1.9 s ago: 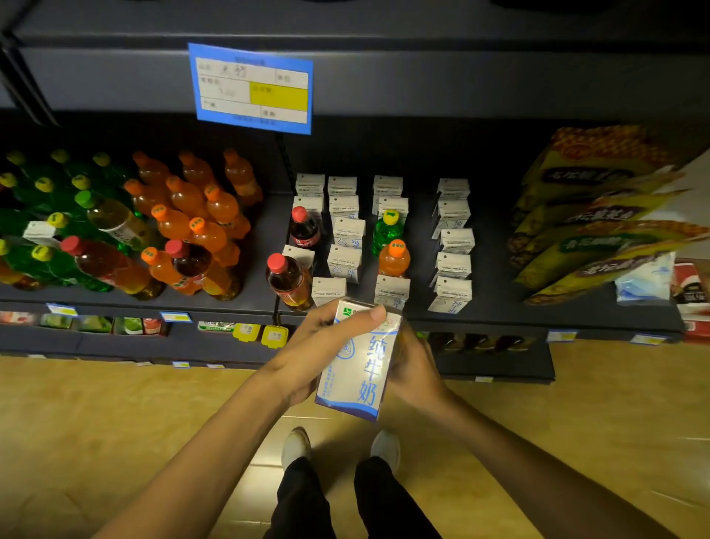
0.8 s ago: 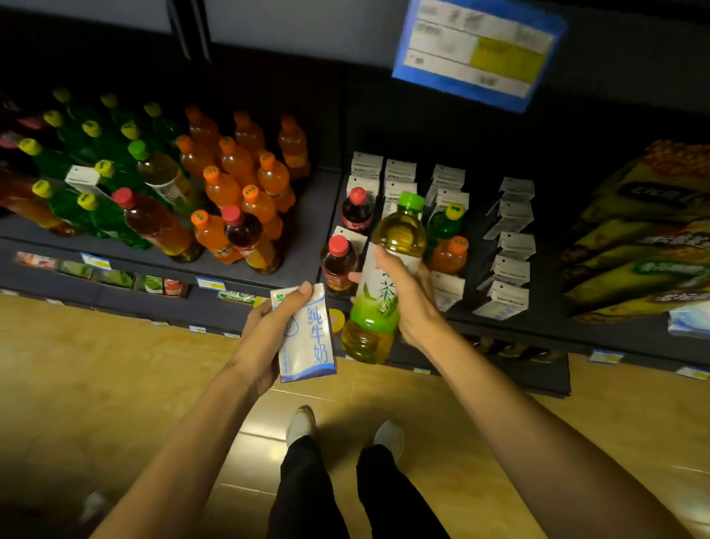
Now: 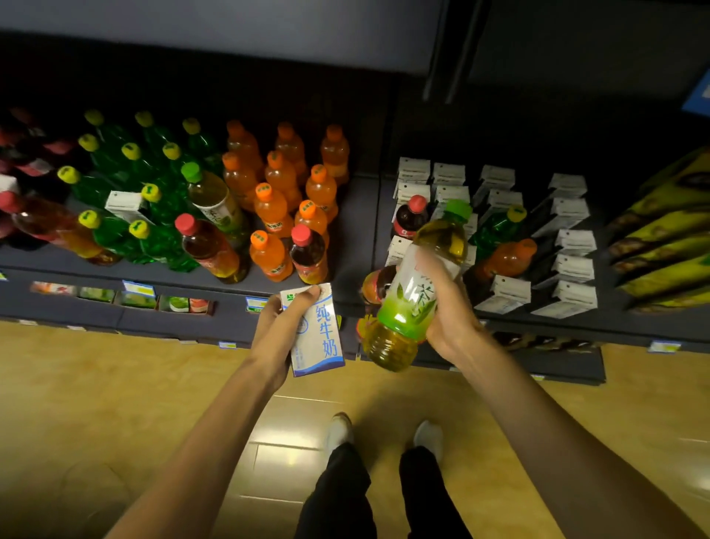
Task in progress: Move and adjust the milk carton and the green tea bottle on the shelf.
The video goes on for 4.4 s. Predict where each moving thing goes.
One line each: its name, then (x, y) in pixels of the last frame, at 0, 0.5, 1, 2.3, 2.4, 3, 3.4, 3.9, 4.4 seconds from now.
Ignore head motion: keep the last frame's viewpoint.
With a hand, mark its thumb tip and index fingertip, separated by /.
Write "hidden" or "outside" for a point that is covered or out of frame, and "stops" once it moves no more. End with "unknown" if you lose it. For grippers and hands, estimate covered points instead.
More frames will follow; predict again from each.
white and blue milk carton: (313, 329) (376, 292) (400, 283) (475, 340) (475, 340) hidden hidden hidden hidden
green tea bottle: (417, 287) (481, 352) (506, 364) (626, 361) (606, 360) (430, 394) (117, 428) outside outside
iced black tea bottle with red cap: (379, 287) (432, 333) (454, 348) (429, 387) (433, 390) (290, 422) (56, 476) outside outside
left hand: (317, 290)/(311, 297) (386, 299)/(370, 275) (399, 299)/(395, 270) (507, 386)/(460, 360) (498, 389)/(476, 375) (235, 459)/(315, 413) outside outside outside
right hand: (408, 255)/(403, 256) (463, 327)/(464, 307) (487, 333)/(485, 318) (663, 285)/(550, 315) (652, 271)/(546, 294) (432, 293)/(379, 352) outside/(53, 370) outside outside

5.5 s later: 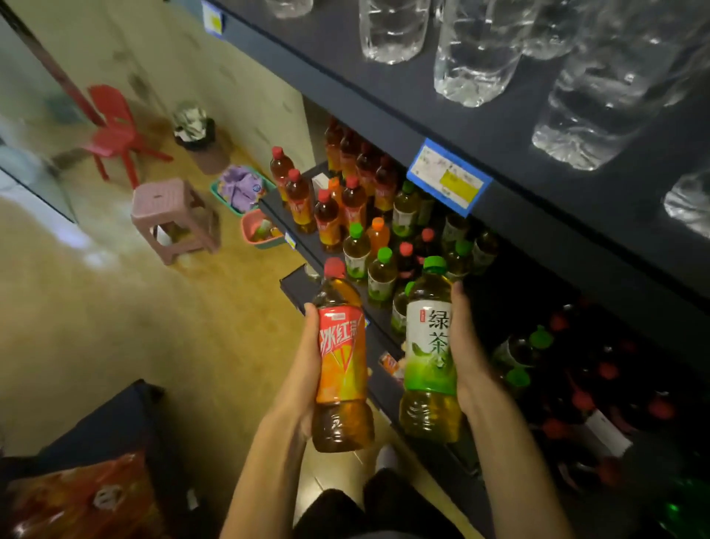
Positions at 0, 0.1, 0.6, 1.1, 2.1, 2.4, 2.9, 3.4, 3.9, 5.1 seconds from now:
green tea bottle: (430, 349) (426, 326) (383, 260) (283, 235) (248, 224) (254, 237) (267, 237) (252, 173) (240, 147) (252, 159)
iced black tea bottle with red cap: (339, 356) (334, 334) (302, 245) (233, 205) (192, 195) (205, 211) (194, 209) (206, 149) (234, 100) (305, 153)
left hand: (319, 306)/(366, 339) (314, 285)/(358, 319) (297, 203)/(325, 238) (242, 169)/(256, 198) (194, 152)/(217, 187) (203, 166)/(234, 205) (196, 174)/(227, 201) (203, 126)/(217, 141) (236, 104)/(237, 96) (297, 164)/(311, 154)
right hand: (454, 290)/(422, 319) (452, 271)/(416, 300) (411, 216)/(383, 238) (318, 194)/(292, 208) (280, 181)/(254, 202) (288, 196)/(259, 213) (289, 193)/(272, 216) (263, 135)/(269, 158) (252, 117)/(265, 138) (255, 146)/(273, 155)

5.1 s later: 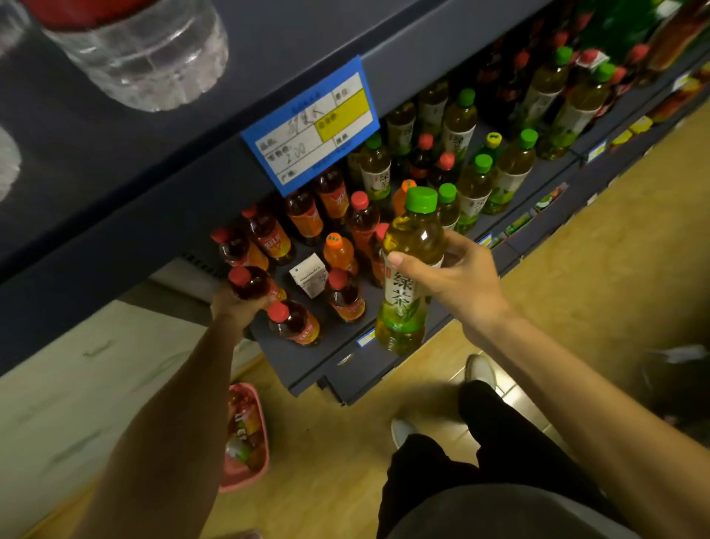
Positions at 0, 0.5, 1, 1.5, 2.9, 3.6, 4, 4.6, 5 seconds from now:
green tea bottle: (408, 272) (417, 263) (414, 288) (480, 299) outside (657, 111) (671, 98) (647, 91) (645, 85)
left hand: (278, 300)/(255, 283) (279, 298)/(258, 273) (208, 320)/(208, 312) (337, 283)/(334, 267) (551, 199)/(564, 187) (501, 230)/(510, 219) (502, 204)/(503, 195) (455, 171)/(453, 165) (452, 147)/(440, 142)
right hand: (395, 259)/(403, 238) (404, 255)/(412, 237) (399, 261)/(405, 247) (478, 219)/(445, 243) (659, 89)/(643, 101) (600, 78)/(589, 96) (622, 63)/(613, 78) (592, 61)/(595, 73) (592, 58)/(582, 73)

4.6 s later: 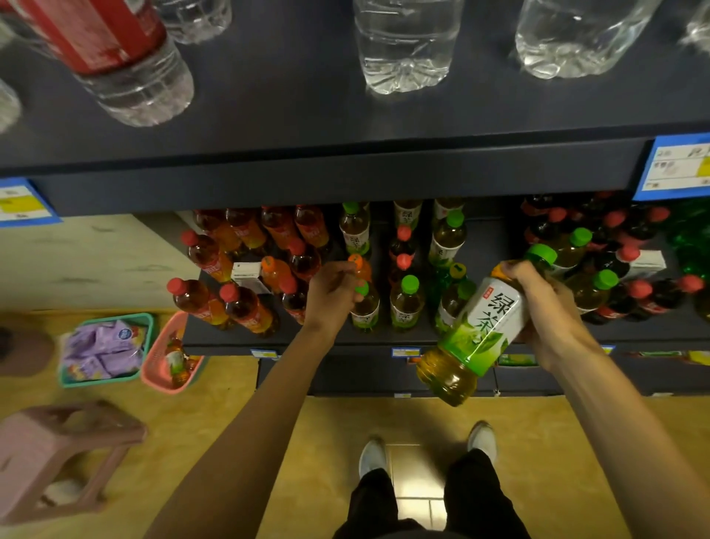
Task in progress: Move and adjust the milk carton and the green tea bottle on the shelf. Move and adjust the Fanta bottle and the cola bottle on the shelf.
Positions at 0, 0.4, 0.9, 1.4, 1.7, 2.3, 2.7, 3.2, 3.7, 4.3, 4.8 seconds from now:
green tea bottle: (484, 326) (481, 324) (511, 311) (478, 308) (469, 299) (432, 222) (407, 247) (403, 260) stops
small cola bottle: (402, 268) (402, 268) (407, 268) (386, 250) (353, 246) (344, 322) (352, 335) (349, 341) (360, 329) (404, 363) (406, 388)
left hand: (347, 275)/(354, 269) (396, 254)/(394, 243) (414, 267)/(402, 253) (384, 234)/(377, 239) (335, 222)/(335, 223) (336, 284)/(331, 282) (350, 304)/(334, 303) (352, 310)/(335, 310) (353, 296)/(339, 301) (388, 295)/(389, 304) (374, 317)/(380, 330)
right hand: (500, 264)/(501, 276) (503, 261)/(502, 268) (533, 245)/(530, 253) (495, 242)/(498, 253) (491, 230)/(498, 247) (408, 192)/(444, 181) (395, 257)/(402, 221) (399, 272)/(401, 247) (405, 242)/(406, 219) (397, 324)/(383, 335) (390, 342)/(376, 355)

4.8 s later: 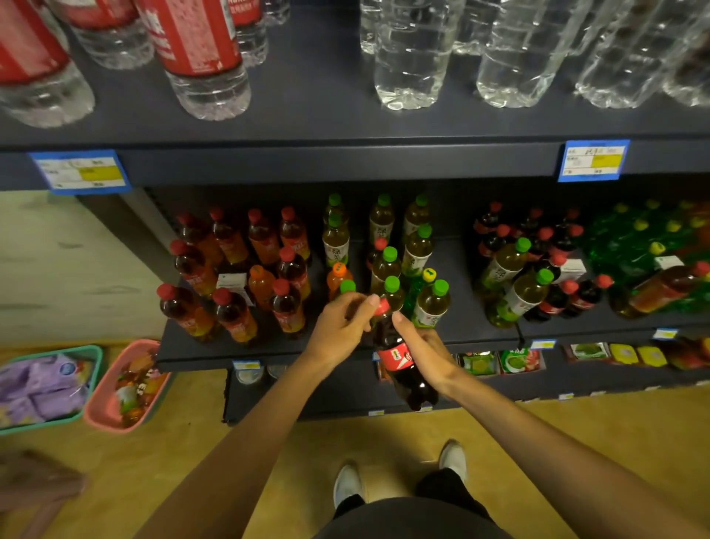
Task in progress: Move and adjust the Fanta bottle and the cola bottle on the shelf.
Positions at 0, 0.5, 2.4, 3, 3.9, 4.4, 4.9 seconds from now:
small cola bottle: (402, 358) (423, 332) (392, 311) (542, 374) outside outside outside
orange soda bottle: (338, 279) (338, 279) (296, 270) (444, 381) (655, 416) (575, 330) (580, 312)
left hand: (372, 298)/(377, 310) (329, 289)/(337, 293) (285, 225)/(289, 238) (442, 311)/(459, 335) (676, 360)/(653, 380) (596, 290)/(564, 291) (587, 266)/(561, 278)
right hand: (390, 312)/(373, 334) (418, 295)/(398, 309) (401, 264)/(376, 288) (562, 334)/(507, 351) outside/(701, 395) (695, 303)/(664, 317) outside

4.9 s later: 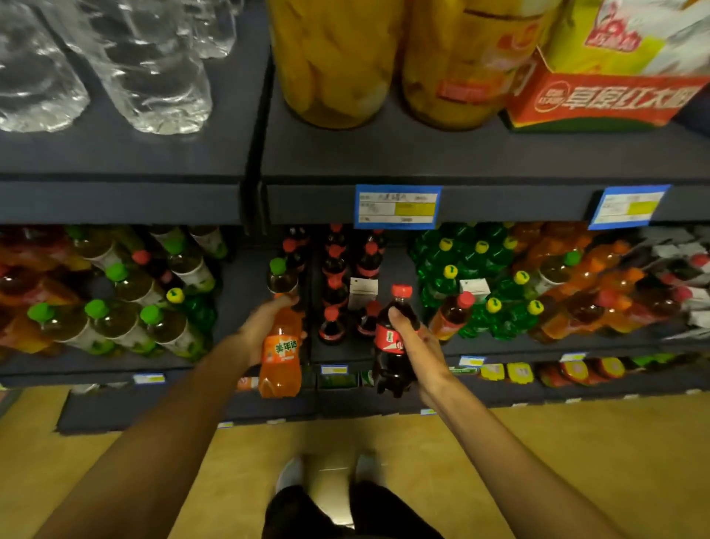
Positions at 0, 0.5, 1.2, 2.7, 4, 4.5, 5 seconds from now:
small cola bottle: (395, 341) (365, 337) (274, 321) (253, 345) hidden hidden hidden
orange soda bottle: (282, 351) (281, 362) (200, 431) (205, 454) outside outside outside
green tea bottle: (288, 322) (287, 326) (227, 365) (244, 353) (72, 347) (64, 289) (58, 238)
left hand: (299, 299)/(300, 307) (280, 311)/(288, 322) (205, 369)/(212, 369) (195, 374)/(208, 348) outside outside outside
right hand: (389, 312)/(398, 320) (358, 315)/(357, 321) (263, 325)/(285, 308) (213, 403)/(211, 358) outside unknown

